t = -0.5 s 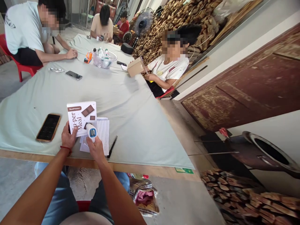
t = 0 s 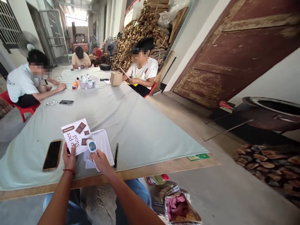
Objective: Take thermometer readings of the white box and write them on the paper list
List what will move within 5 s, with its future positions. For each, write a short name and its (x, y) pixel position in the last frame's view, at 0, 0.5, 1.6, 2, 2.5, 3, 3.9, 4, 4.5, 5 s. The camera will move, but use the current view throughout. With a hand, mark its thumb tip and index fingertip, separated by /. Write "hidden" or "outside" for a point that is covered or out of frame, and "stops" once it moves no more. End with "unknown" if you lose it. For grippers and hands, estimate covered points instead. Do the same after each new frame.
white Super Meal box: (76, 136) (77, 127) stops
white and blue infrared thermometer: (92, 149) (121, 146) (134, 146) (138, 148) stops
black pen: (116, 156) (116, 156) (116, 156) (120, 155) (117, 165) (122, 162) (120, 163) stops
left hand: (74, 145)/(70, 141) (77, 136)/(69, 129) (99, 166)/(105, 164) (100, 167)/(107, 165) (100, 165)/(107, 163) stops
right hand: (91, 153)/(93, 158) (117, 151)/(115, 148) (127, 151)/(128, 147) (123, 153)/(118, 148) (109, 161)/(107, 158) (112, 160)/(112, 159) (110, 161)/(110, 163) stops

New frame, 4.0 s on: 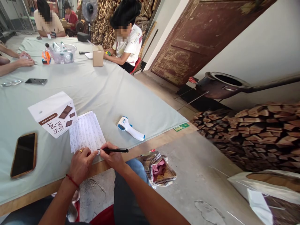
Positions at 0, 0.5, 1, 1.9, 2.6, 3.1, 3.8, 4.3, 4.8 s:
white Super Meal box: (53, 114) (53, 114) (53, 114) (53, 114) (53, 114) (53, 114) (53, 114) (55, 121) (46, 124)
white and blue infrared thermometer: (129, 128) (129, 128) (129, 128) (129, 128) (129, 128) (129, 128) (129, 128) (119, 128) (85, 143)
black pen: (114, 150) (114, 150) (115, 150) (116, 150) (115, 150) (116, 151) (104, 141) stops
left hand: (90, 155)/(97, 152) (91, 155)/(97, 152) (91, 155)/(97, 152) (90, 156)/(97, 152) (91, 155)/(97, 152) (90, 156)/(97, 152) (89, 158)/(92, 161) (53, 135)/(39, 132) (52, 137)/(42, 129)
right hand: (101, 150)/(102, 152) (101, 150)/(102, 152) (102, 150)/(103, 152) (103, 150)/(104, 152) (103, 150)/(104, 153) (103, 150)/(104, 153) (115, 131)/(106, 124) (119, 132)/(120, 128) (83, 151)/(83, 149)

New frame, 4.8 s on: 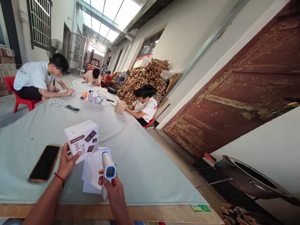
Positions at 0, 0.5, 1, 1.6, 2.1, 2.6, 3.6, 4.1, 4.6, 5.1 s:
white Super Meal box: (82, 139) (95, 160) (96, 161) (92, 161) (86, 142) (84, 136) stops
white and blue infrared thermometer: (108, 170) (110, 168) (111, 170) (107, 172) (121, 172) (134, 173) (142, 178) stops
black pen: (119, 178) (119, 178) (119, 178) (119, 178) (119, 178) (119, 178) (119, 169) (140, 199) (139, 195) (134, 194)
left hand: (80, 151)/(73, 142) (88, 161)/(84, 155) (90, 164)/(85, 155) (87, 166)/(83, 155) (84, 153)/(78, 145) (86, 152)/(76, 139) (107, 191)/(108, 191) (108, 196)/(112, 192) (111, 199)/(113, 194) (111, 199)/(114, 191)
right hand: (104, 176)/(100, 175) (103, 170)/(100, 178) (103, 173)/(101, 179) (100, 175)/(100, 180) (115, 174)/(110, 174) (128, 174)/(122, 173) (120, 175)/(118, 166) (133, 185)/(126, 183) (123, 187)/(122, 185) (120, 188)/(119, 188)

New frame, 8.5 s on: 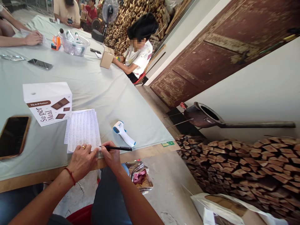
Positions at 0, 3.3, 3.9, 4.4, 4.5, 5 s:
white Super Meal box: (49, 103) (48, 102) (55, 121) (62, 123) stops
white and blue infrared thermometer: (123, 133) (72, 106) (83, 124) (70, 127) (71, 127) (72, 128)
black pen: (116, 148) (102, 142) stops
left hand: (94, 156)/(96, 151) (47, 123)/(30, 108) (49, 126)/(44, 119) (55, 128)/(47, 118) stops
right hand: (103, 146)/(103, 148) (67, 115)/(63, 111) (78, 135)/(78, 137) (64, 135)/(67, 139) stops

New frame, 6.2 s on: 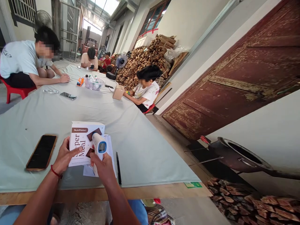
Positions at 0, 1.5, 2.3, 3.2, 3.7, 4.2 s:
white Super Meal box: (85, 143) hidden (77, 131) stops
white and blue infrared thermometer: (99, 149) (128, 154) (135, 160) stops
black pen: (118, 168) (118, 168) (118, 163) (124, 166) (131, 173) (128, 176)
right hand: (91, 153)/(91, 156) (127, 159)/(129, 153) (115, 163)/(116, 157) (125, 166)/(123, 157) (121, 166)/(117, 163) (114, 170)/(112, 168)

